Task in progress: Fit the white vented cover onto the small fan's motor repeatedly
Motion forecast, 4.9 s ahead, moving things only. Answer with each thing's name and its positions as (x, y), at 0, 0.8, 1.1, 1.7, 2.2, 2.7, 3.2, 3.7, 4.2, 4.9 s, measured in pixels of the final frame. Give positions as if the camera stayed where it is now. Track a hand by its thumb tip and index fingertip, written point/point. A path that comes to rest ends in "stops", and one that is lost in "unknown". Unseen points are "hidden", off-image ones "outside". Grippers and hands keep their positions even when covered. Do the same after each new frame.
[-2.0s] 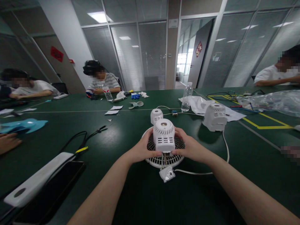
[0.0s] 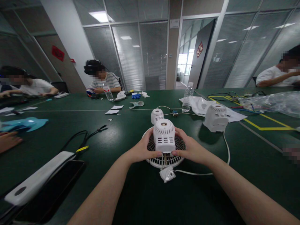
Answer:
white vented motor cover: (165, 134) (163, 135) (163, 134) (163, 136) (163, 140) (167, 132) (167, 133) (166, 133) (166, 132) (166, 135)
left hand: (161, 155)/(157, 128) (161, 155)/(156, 127) (161, 154)/(156, 126) (156, 138)/(154, 127) (148, 131)/(151, 129) (150, 133)/(151, 127) (158, 143)/(153, 123) (159, 144)/(153, 123) (157, 143)/(153, 123) (159, 147)/(156, 127)
right hand: (172, 153)/(172, 125) (171, 151)/(171, 126) (171, 149)/(170, 126) (175, 147)/(170, 128) (167, 159)/(172, 126) (177, 143)/(175, 123) (175, 143)/(176, 122) (175, 142)/(175, 122) (176, 141)/(174, 123) (176, 146)/(173, 126)

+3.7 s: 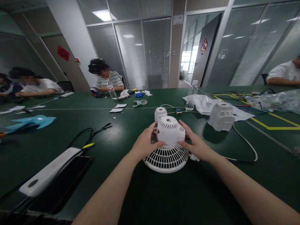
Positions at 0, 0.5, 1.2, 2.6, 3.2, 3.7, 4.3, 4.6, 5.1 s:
left hand: (164, 142)/(157, 121) (162, 141)/(157, 121) (163, 145)/(160, 125) (163, 148)/(158, 130) (164, 150)/(161, 129) stops
right hand: (179, 140)/(180, 120) (180, 140)/(179, 121) (181, 144)/(178, 124) (181, 147)/(177, 125) (182, 149)/(175, 127) (180, 148)/(176, 125) (179, 145)/(175, 126) (180, 147)/(175, 126) (182, 151)/(176, 126)

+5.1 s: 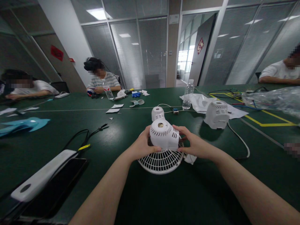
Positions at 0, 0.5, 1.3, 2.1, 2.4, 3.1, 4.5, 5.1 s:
small fan with white grille and motor: (160, 155) (160, 155) (160, 155) (161, 155) (161, 155) (166, 149) stops
white vented motor cover: (164, 134) (164, 134) (163, 134) (164, 134) (164, 134) (168, 129) (168, 133) (167, 135)
left hand: (162, 149)/(158, 126) (161, 148)/(157, 126) (161, 149)/(157, 127) (162, 149)/(158, 125) (163, 150)/(159, 127) (160, 145)/(153, 123) (153, 136)/(155, 129) (152, 135)/(154, 128)
right hand: (179, 150)/(172, 125) (177, 146)/(172, 126) (176, 147)/(171, 125) (174, 147)/(172, 125) (174, 148)/(171, 124) (174, 143)/(175, 120) (177, 139)/(174, 132) (180, 141)/(174, 132)

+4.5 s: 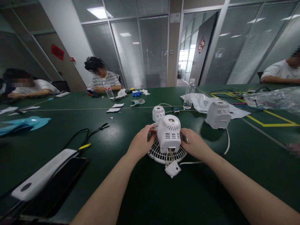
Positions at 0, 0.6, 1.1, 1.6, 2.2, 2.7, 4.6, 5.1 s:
small fan with white grille and motor: (167, 149) (167, 151) (166, 149) (165, 147) (236, 155) hidden (248, 152) (247, 152)
white vented motor cover: (169, 133) (168, 135) (168, 134) (170, 136) (258, 146) hidden (220, 107) (221, 108)
left hand: (154, 135)/(156, 128) (153, 135)/(154, 128) (151, 132)/(152, 127) (143, 130)/(144, 126) (145, 134)/(146, 129) (146, 134)/(147, 130) stops
right hand: (178, 138)/(175, 132) (182, 140)/(175, 131) (175, 156)/(172, 130) (177, 158)/(174, 134) (268, 168)/(254, 153) unknown

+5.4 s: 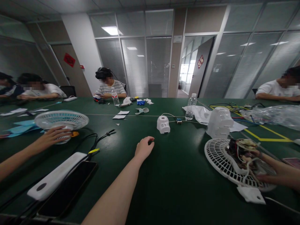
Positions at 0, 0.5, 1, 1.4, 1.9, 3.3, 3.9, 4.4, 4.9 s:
small fan with white grille and motor: (223, 162) (181, 159) (167, 152) (167, 151) (167, 150) (170, 158) stops
white vented motor cover: (163, 124) (163, 124) (163, 124) (163, 124) (166, 119) (170, 137) (168, 138) stops
left hand: (153, 142)/(154, 139) (154, 139)/(155, 137) (153, 137)/(153, 134) (153, 136)/(152, 133) (152, 135)/(152, 132) (168, 151)/(159, 127) (166, 155)/(159, 127) (166, 155)/(157, 127) (164, 155)/(156, 127)

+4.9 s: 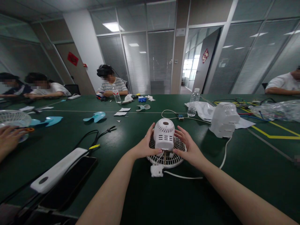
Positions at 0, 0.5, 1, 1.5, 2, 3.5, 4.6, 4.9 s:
left hand: (162, 152)/(154, 123) (164, 155)/(158, 123) (168, 152)/(158, 123) (167, 149)/(157, 124) (166, 146)/(157, 124) (167, 151)/(159, 125) (166, 146)/(157, 124) (167, 146)/(157, 123)
right hand: (173, 149)/(178, 126) (172, 148)/(176, 127) (177, 143)/(177, 127) (175, 144)/(177, 127) (176, 143)/(179, 127) (173, 145)/(177, 127) (175, 142)/(177, 127) (175, 142)/(176, 127)

